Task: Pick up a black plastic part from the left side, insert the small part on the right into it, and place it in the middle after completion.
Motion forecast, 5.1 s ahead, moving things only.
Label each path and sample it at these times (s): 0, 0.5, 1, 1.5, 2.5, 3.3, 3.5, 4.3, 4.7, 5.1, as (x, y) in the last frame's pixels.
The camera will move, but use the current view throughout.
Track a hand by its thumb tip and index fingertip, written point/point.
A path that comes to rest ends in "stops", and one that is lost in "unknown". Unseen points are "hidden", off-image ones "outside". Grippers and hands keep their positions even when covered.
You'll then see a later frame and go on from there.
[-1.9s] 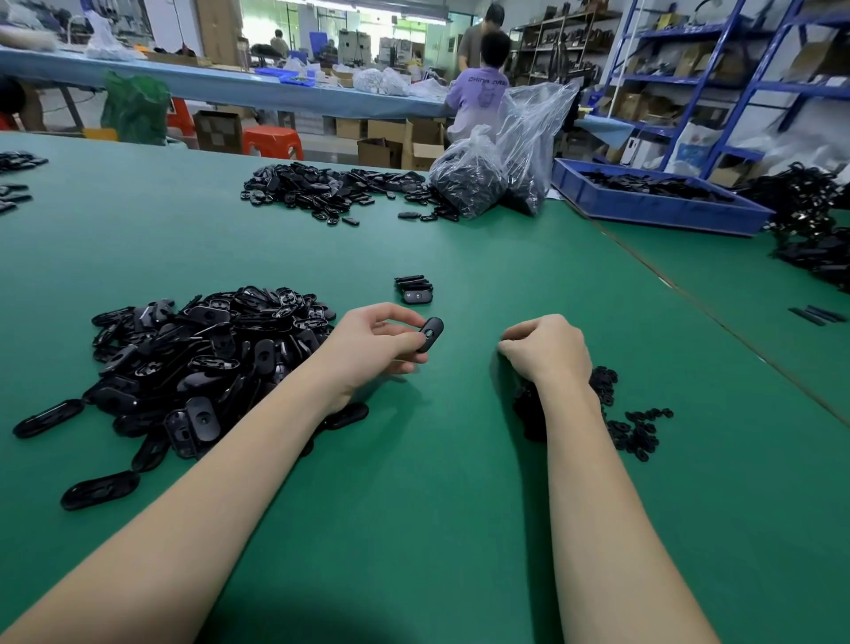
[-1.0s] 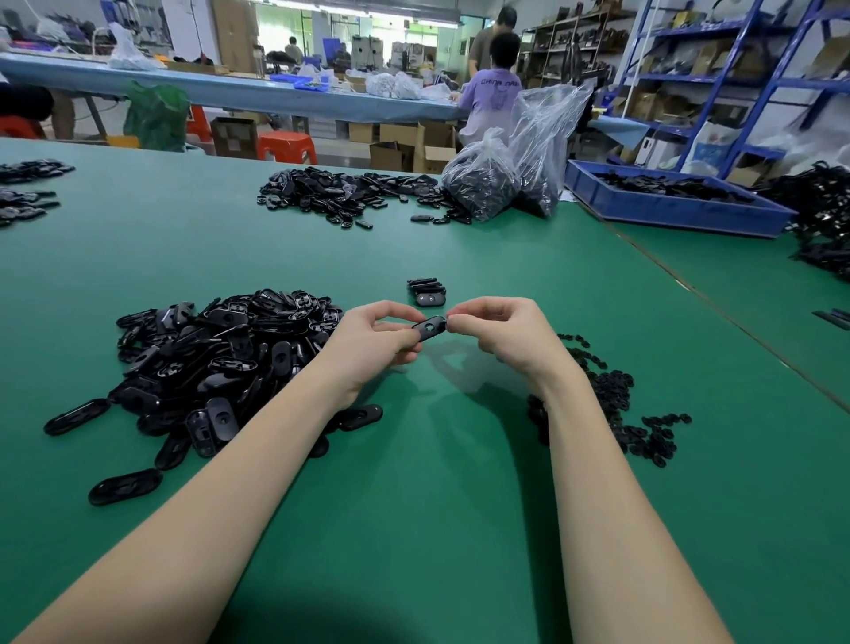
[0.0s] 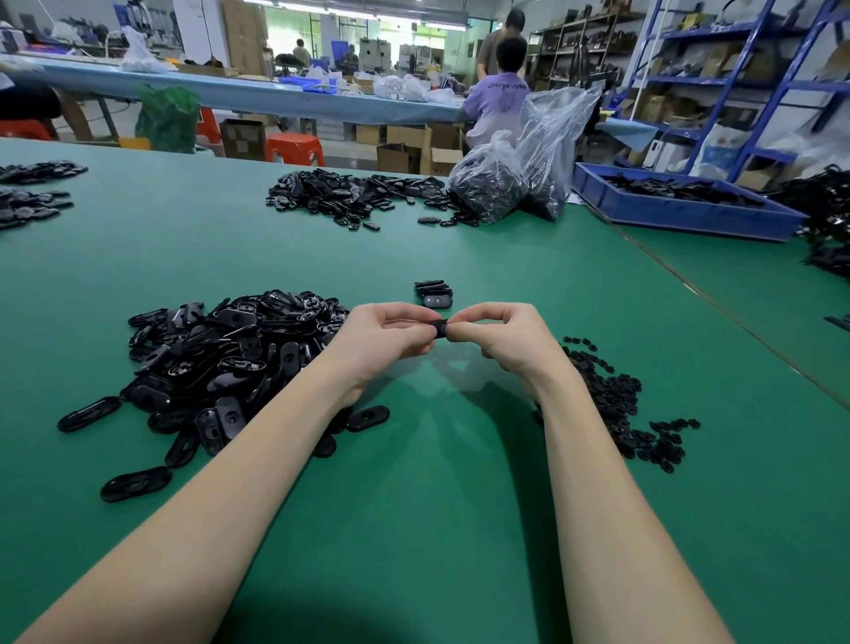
black oval plastic shell: (438, 328) (432, 322) (429, 327) (427, 322) (436, 286) stops
black oval plastic shell: hidden hidden hidden hidden hidden (366, 341) (368, 335) (439, 343) (454, 363) (453, 364)
left hand: (431, 334)/(438, 323) (439, 332)/(440, 323) (429, 340)/(434, 330) (427, 334)/(432, 323) (434, 290)/(429, 283) (363, 312)/(382, 316) (370, 335)/(373, 322) (445, 357)/(451, 328) (459, 378)/(465, 351) (459, 379)/(465, 351)
right hand: (446, 329)/(452, 327) (430, 326)/(443, 327) (440, 339)/(448, 341) (434, 333)/(449, 337) (449, 300)/(449, 323) (436, 330)/(441, 341) (432, 334)/(437, 343) (458, 326)/(455, 333) (564, 308)/(556, 312) (557, 334)/(541, 359)

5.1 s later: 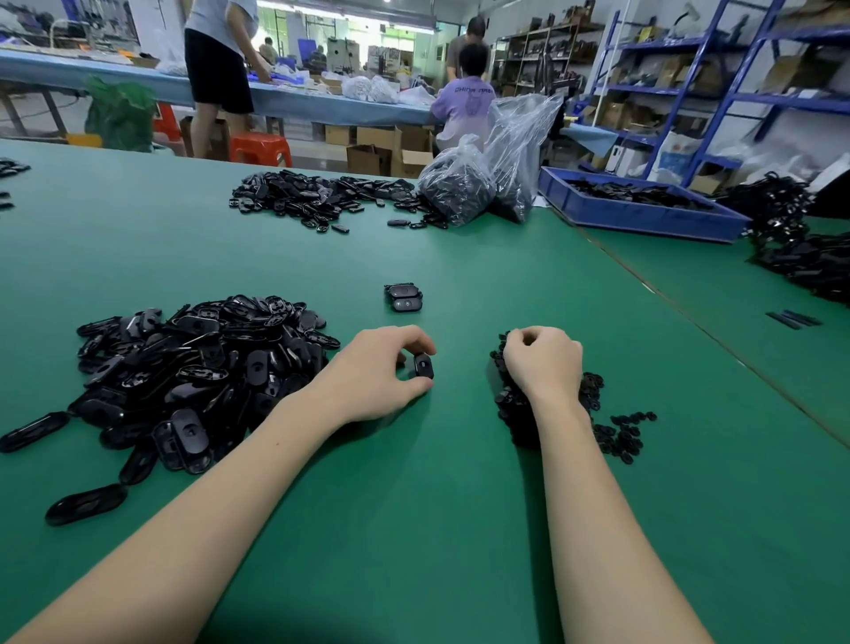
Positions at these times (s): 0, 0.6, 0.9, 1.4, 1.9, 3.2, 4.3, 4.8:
black oval plastic shell: (422, 367) (424, 368) (425, 366) (414, 352) (404, 324) (405, 323) (394, 326) (398, 333)
small black plastic insert: hidden hidden (488, 339) (463, 312) (417, 316) (411, 321) hidden hidden
left hand: (429, 381)/(434, 353) (431, 382)/(436, 355) (431, 381)/(436, 354) (409, 366)/(429, 341) (400, 342)/(412, 314) (403, 337)/(407, 314) (396, 339)/(397, 327) (397, 344)/(398, 334)
right hand: (523, 334)/(509, 359) (490, 346)/(490, 341) (496, 337)/(490, 337) (468, 312)/(466, 314) (424, 321)/(417, 311) (412, 325)/(418, 324) (406, 333)/(412, 332) (407, 342)/(418, 339)

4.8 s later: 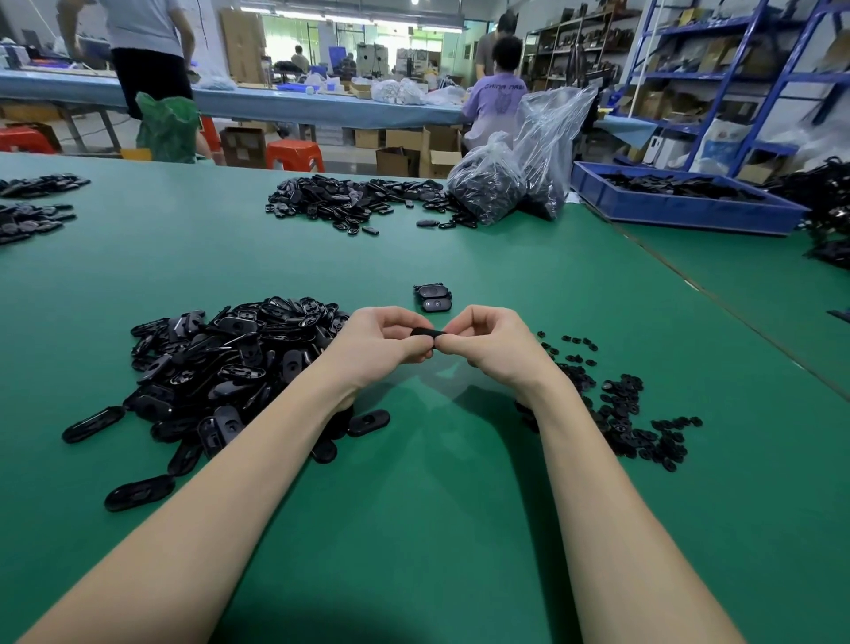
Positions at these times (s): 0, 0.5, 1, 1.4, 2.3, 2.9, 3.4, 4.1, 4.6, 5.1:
black oval plastic shell: (428, 333) (420, 326) (427, 326) (438, 294) (431, 292) stops
black oval plastic shell: (368, 422) (368, 422) (368, 422) (368, 422) (371, 423) (397, 381) (437, 330) stops
small black plastic insert: hidden hidden hidden hidden hidden hidden hidden (500, 345) (442, 321) (440, 321)
left hand: (427, 344)/(428, 334) (419, 335)/(424, 324) (424, 328)/(423, 317) (430, 304)/(434, 292) (400, 417)/(385, 386) (421, 366)/(427, 366) (421, 328)/(432, 319) (413, 335)/(420, 319) (416, 329)/(421, 315) (423, 331)/(432, 317)
right hand: (437, 342)/(448, 340) (425, 336)/(440, 335) (465, 303)/(458, 320) (467, 306)/(458, 319) (447, 315)/(443, 325) (443, 319)/(437, 330) (531, 329)/(512, 321) (510, 339)/(501, 341) (447, 324)/(447, 322) (433, 323)/(444, 315)

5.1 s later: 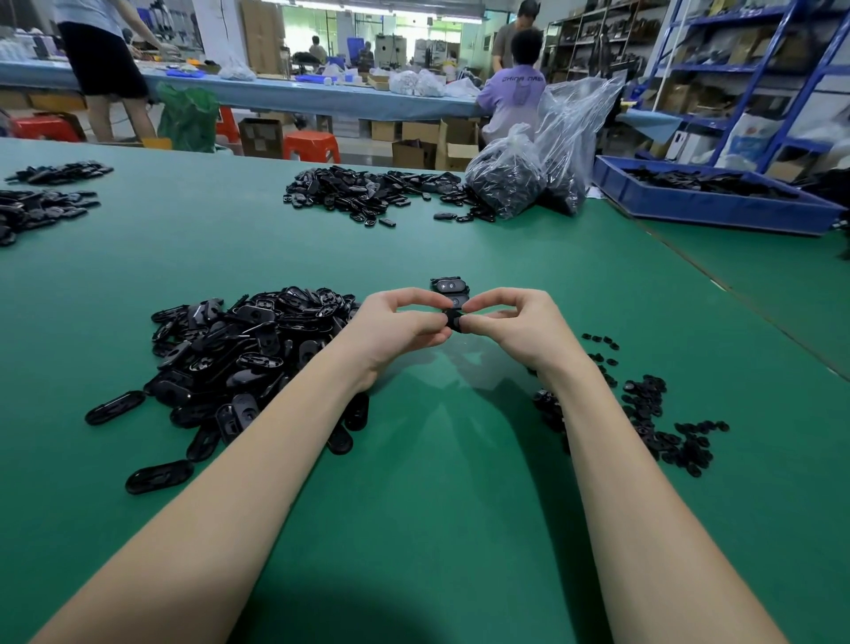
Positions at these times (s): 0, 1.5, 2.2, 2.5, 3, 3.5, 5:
black oval plastic shell: (453, 319) (446, 320) (445, 318) (450, 324) (451, 289) stops
left hand: (441, 325)/(450, 311) (448, 328)/(442, 318) (448, 328)/(444, 316) (442, 334)/(445, 320) (441, 291)/(442, 282) (449, 287)/(442, 273) (369, 340)/(380, 343)
right hand: (451, 317)/(463, 309) (457, 324)/(465, 326) (455, 325)/(465, 325) (463, 309)/(468, 317) (475, 288)/(465, 335) (481, 291)/(462, 338) (421, 330)/(432, 353)

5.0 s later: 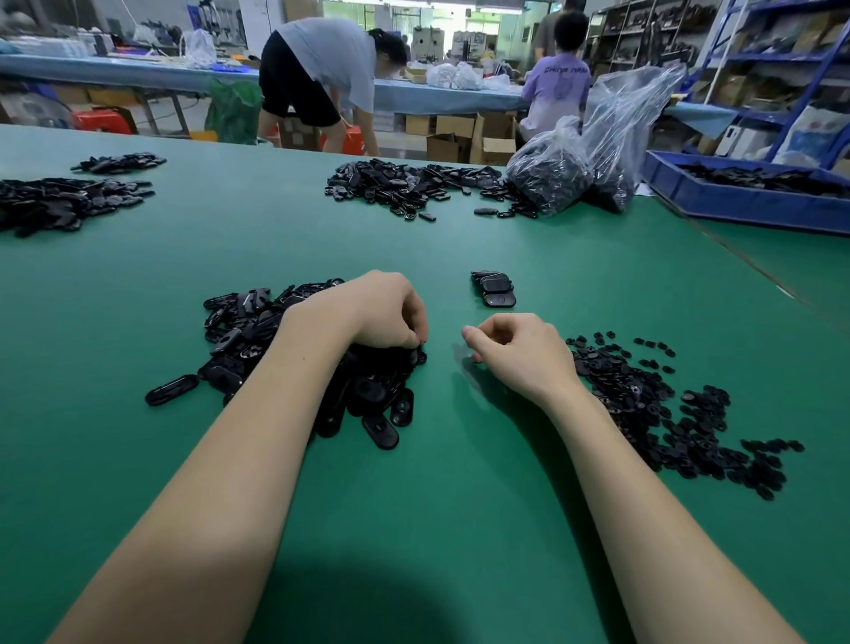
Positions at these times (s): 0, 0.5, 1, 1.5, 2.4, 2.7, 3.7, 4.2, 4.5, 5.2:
black oval plastic shell: (417, 353) (428, 343) (471, 325) (507, 321) (501, 328) (501, 329) (499, 321) (491, 307) (487, 307) (495, 308)
small black plastic insert: hidden hidden hidden hidden (566, 356) (565, 353) (552, 319) (509, 309) (497, 310) (498, 308)
left hand: (414, 335)/(425, 338) (424, 339)/(426, 335) (472, 312)/(470, 311) (505, 334)/(510, 306) (495, 337)/(500, 320) (496, 338)/(500, 322) (492, 329)/(495, 311) (489, 319)/(493, 294) (482, 316)/(492, 290) (491, 314)/(508, 294)
right hand: (467, 327)/(477, 351) (469, 326)/(476, 350) (489, 308)/(481, 324) (523, 297)/(513, 303) (584, 358)/(568, 358) (580, 355)/(568, 353) (554, 322)/(552, 321) (515, 315)/(509, 306) (498, 319)/(498, 311) (497, 315)/(518, 309)

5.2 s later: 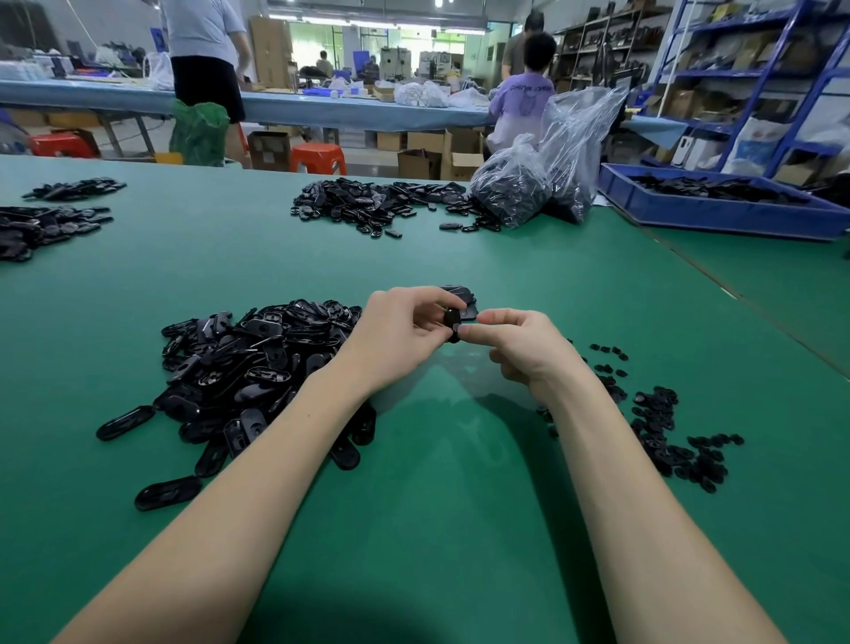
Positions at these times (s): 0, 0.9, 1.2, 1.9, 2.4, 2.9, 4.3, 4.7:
black oval plastic shell: (453, 323) (452, 316) (443, 322) (442, 319) (446, 324) (451, 329) (459, 299) (455, 299)
left hand: (449, 329)/(464, 309) (445, 328)/(451, 305) (440, 333)/(444, 319) (444, 332)/(442, 319) (445, 339)/(451, 328) (445, 340)/(448, 322) (442, 312)/(446, 304) (437, 320)/(442, 326)
right hand: (455, 330)/(475, 323) (454, 317)/(458, 322) (449, 322)/(456, 326) (452, 325)/(461, 326) (454, 332)/(463, 333) (460, 333)/(469, 332) (474, 319)/(469, 355) (459, 332)/(463, 355)

